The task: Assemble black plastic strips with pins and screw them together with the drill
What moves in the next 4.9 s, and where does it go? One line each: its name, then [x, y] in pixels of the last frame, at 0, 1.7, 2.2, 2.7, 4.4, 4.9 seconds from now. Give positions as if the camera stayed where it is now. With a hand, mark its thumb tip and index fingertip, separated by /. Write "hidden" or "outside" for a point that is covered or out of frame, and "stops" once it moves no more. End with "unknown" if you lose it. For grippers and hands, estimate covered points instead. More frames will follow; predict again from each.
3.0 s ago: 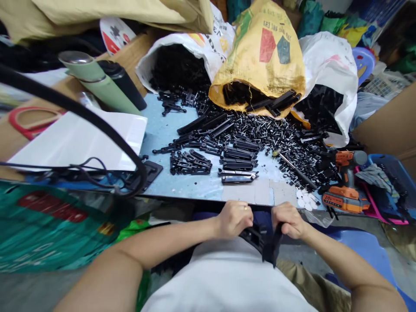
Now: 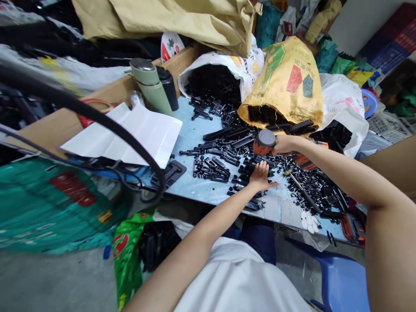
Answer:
orange cordless drill: [281, 146] [258, 188] hidden hidden [301, 209] [336, 212]
left hand: [278, 185]/[266, 166] [272, 198]/[264, 182] [267, 191]/[261, 174] [262, 174]/[262, 164] [253, 210]/[256, 191] [252, 211]/[255, 192]
right hand: [272, 157]/[272, 154] [256, 195]/[257, 190] unknown

